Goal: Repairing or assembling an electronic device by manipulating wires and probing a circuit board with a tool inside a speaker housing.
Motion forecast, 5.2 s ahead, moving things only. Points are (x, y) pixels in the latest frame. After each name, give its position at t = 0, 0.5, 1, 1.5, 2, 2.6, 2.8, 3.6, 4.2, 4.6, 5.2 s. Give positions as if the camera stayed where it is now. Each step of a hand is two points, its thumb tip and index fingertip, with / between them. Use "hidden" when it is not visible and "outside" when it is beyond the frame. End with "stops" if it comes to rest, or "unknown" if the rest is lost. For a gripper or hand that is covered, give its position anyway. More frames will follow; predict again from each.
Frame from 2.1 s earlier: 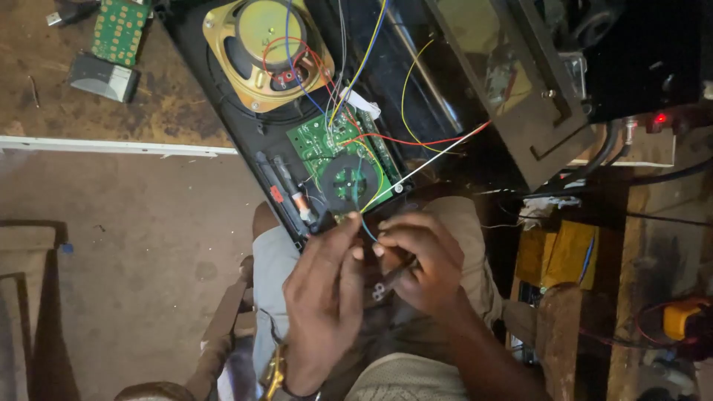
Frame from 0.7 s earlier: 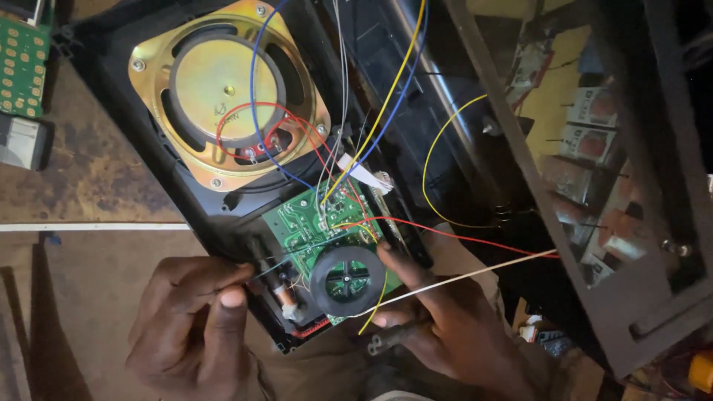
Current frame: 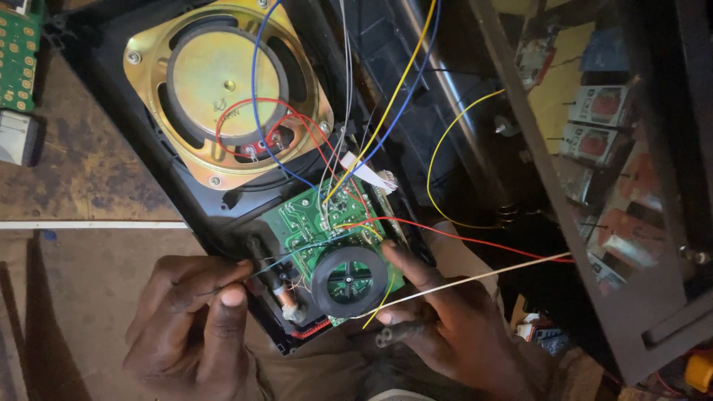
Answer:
black two-pin power cord connector: (397, 333) (404, 315) (458, 342) (480, 363) (509, 391) (483, 391) (460, 391) outside (489, 379) (535, 361) (514, 373)
short yellow wire: (392, 273) (392, 273) (392, 273) (384, 274) (402, 271) (405, 278) (397, 284) (388, 283) (394, 311) (407, 300) hidden
short teal-blue wire: (287, 256) (285, 258) (286, 257) (286, 257) (304, 285) (355, 289) (359, 279) (359, 276) (407, 325) (429, 322) (415, 336)
thin black wire: hidden hidden hidden hidden hidden hidden hidden (417, 264) (424, 311) (429, 308) (419, 331)
left hand: (238, 283)/(244, 266) (236, 284)/(245, 267) (236, 294)/(243, 272) (241, 305)/(245, 275) (277, 354)/(274, 333) outside/(386, 370) (396, 380)/(399, 364) (417, 377)/(439, 337) (365, 241)/(385, 219) (392, 232)/(398, 228) (392, 247)/(407, 234)
right hand: (388, 321)/(389, 251) (403, 323)/(400, 306) (411, 331)/(417, 316) (383, 358)/(372, 321) (444, 328)/(445, 325) (422, 345)/(427, 328) (414, 366)/(414, 337) (441, 380)/(442, 362) (450, 368)/(456, 348) (482, 349)/(492, 342) (460, 358)/(483, 355)

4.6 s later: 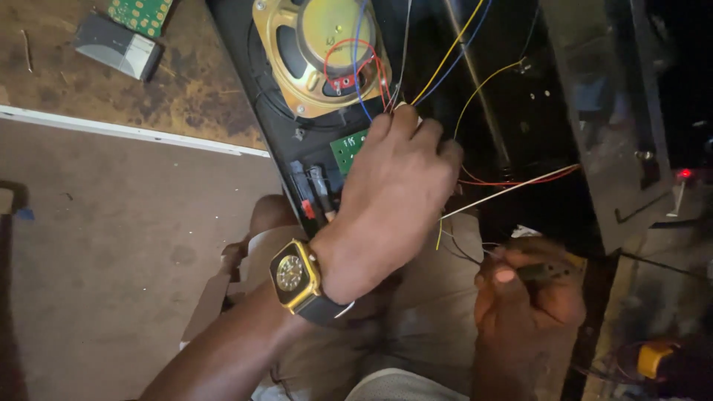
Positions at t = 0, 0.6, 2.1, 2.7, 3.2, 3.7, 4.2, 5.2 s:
black two-pin power cord connector: (544, 271) (532, 272) (468, 293) (483, 292) (485, 292) (488, 291) (488, 289) (540, 265)
short yellow wire: (440, 232) hidden (461, 191) hidden hidden hidden (415, 140) (295, 148)
short teal-blue wire: (457, 252) (434, 260) (420, 265) (432, 259) (434, 256) (436, 251) (433, 242) (461, 224)
thin black wire: (457, 241) (451, 254) hidden hidden hidden hidden hidden (452, 258)
left hand: (434, 172)/(439, 169) (430, 188)/(445, 175) (430, 149)/(450, 142) (436, 166)/(436, 147) (395, 165)/(411, 160) (371, 155)/(400, 151) (399, 134)/(410, 123) (375, 132)/(361, 105)
right hand: (502, 266)/(509, 263) (488, 267)/(504, 266) (448, 290)/(453, 288) (460, 289)/(464, 285) (462, 292)/(466, 284) (464, 288)/(470, 285) (467, 288)/(471, 281) (505, 268)/(507, 259)

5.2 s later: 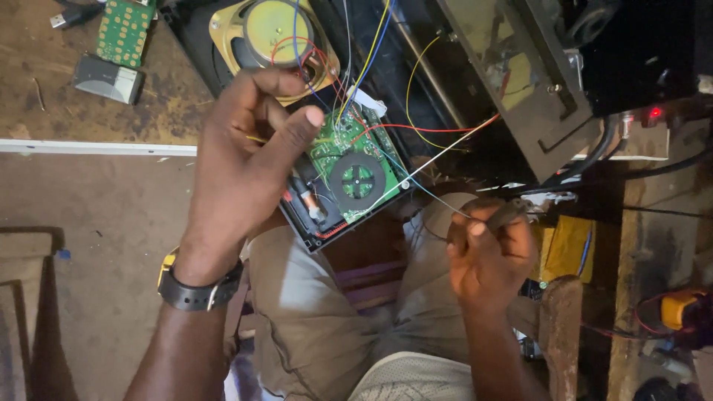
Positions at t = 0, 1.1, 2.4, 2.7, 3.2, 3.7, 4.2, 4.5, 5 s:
black two-pin power cord connector: (506, 215) (467, 225) (434, 235) (417, 240) (420, 236) (442, 230) (462, 224) (473, 221) (470, 222)
short yellow wire: (258, 139) (319, 108) (305, 131) (304, 134) (307, 133) (304, 134) (305, 159) (306, 165) (308, 159)
short teal-blue wire: (418, 185) (365, 201) (365, 201) (365, 201) (365, 201) (385, 186) (392, 169) (392, 165) (378, 169)
thin black wire: (426, 223) hidden hidden hidden hidden (405, 205) hidden hidden hidden
left hand: (313, 109)/(301, 90) (317, 118)/(324, 107) (277, 165)/(281, 153) (283, 173)/(283, 162) (291, 178)/(294, 168) (279, 177)/(285, 169) (260, 177)/(272, 167) (257, 180)/(270, 167) (261, 179)/(276, 170)
right hand: (474, 223)/(476, 215) (439, 233)/(444, 225) (418, 240)/(418, 231) (397, 249)/(402, 233) (393, 242)/(401, 228) (418, 231)/(417, 230) (432, 218)/(434, 216) (435, 218)/(436, 216) (430, 222)/(438, 216)

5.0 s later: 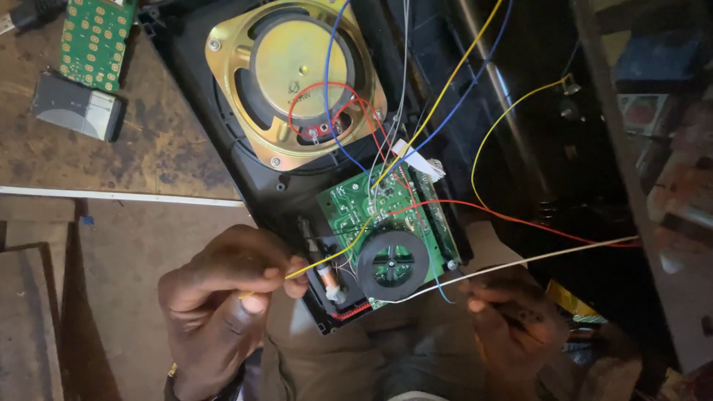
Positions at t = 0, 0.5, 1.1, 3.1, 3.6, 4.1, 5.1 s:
black two-pin power cord connector: (526, 314) (510, 321) (520, 322) outside outside hidden hidden
left hand: (255, 294)/(277, 275) (268, 297)/(286, 275) (272, 302)/(287, 277) unknown
right hand: (472, 299)/(484, 295) (471, 304)/(472, 298) (480, 305)/(486, 298) outside outside outside outside

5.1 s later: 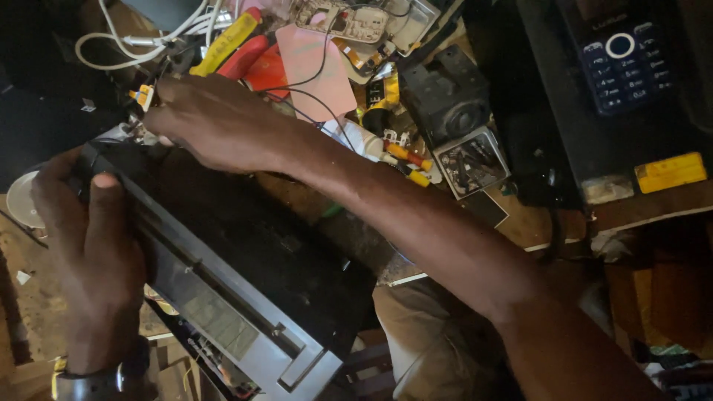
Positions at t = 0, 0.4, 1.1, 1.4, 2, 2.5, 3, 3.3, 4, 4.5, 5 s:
left hand: (100, 183)/(88, 157) (102, 181)/(86, 157) (102, 179)/(93, 157) (102, 182)/(93, 158) (100, 182)/(89, 160) (103, 179)/(90, 159) (104, 179)/(88, 157) (103, 179)/(90, 158) (98, 182)/(66, 145) (98, 352)/(37, 316) outside
right hand: (178, 124)/(171, 134) (174, 147)/(165, 136) (173, 146)/(167, 143) (164, 146)/(157, 143) (169, 145)/(170, 150) (174, 142)/(164, 147) (169, 147)/(159, 145) (178, 133)/(156, 144) (195, 70)/(146, 43) (424, 218)/(401, 213) (407, 221)/(414, 197)

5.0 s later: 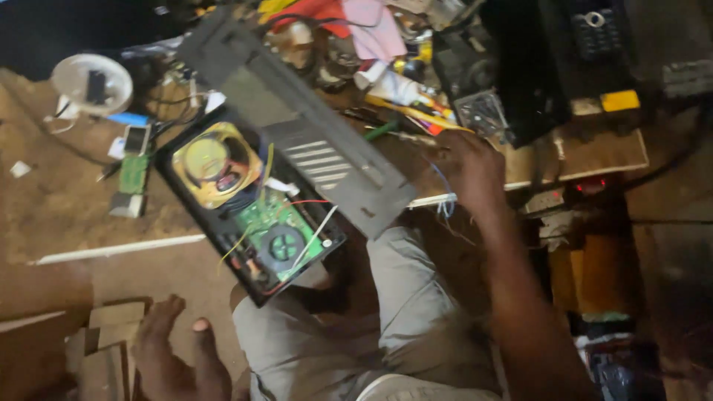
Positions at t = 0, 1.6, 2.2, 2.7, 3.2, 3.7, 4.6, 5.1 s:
clear-handled tester screwdriver: hidden (507, 260) (302, 253) (272, 215) (263, 214) (252, 211) (248, 210) (237, 214)
left hand: (199, 321)/(175, 304) (175, 257)/(186, 253) (190, 261)/(206, 262) (185, 259)/(194, 261) (187, 259)/(196, 258) (180, 259)/(191, 259) (171, 261)/(185, 262) (169, 261)/(183, 260)
right hand: (428, 159)/(436, 139) (548, 274)/(572, 272) (321, 255)/(349, 251) (289, 205)/(297, 207) (275, 205)/(285, 201) (271, 198)/(274, 190) (260, 198)/(262, 188) (245, 203)/(254, 189)

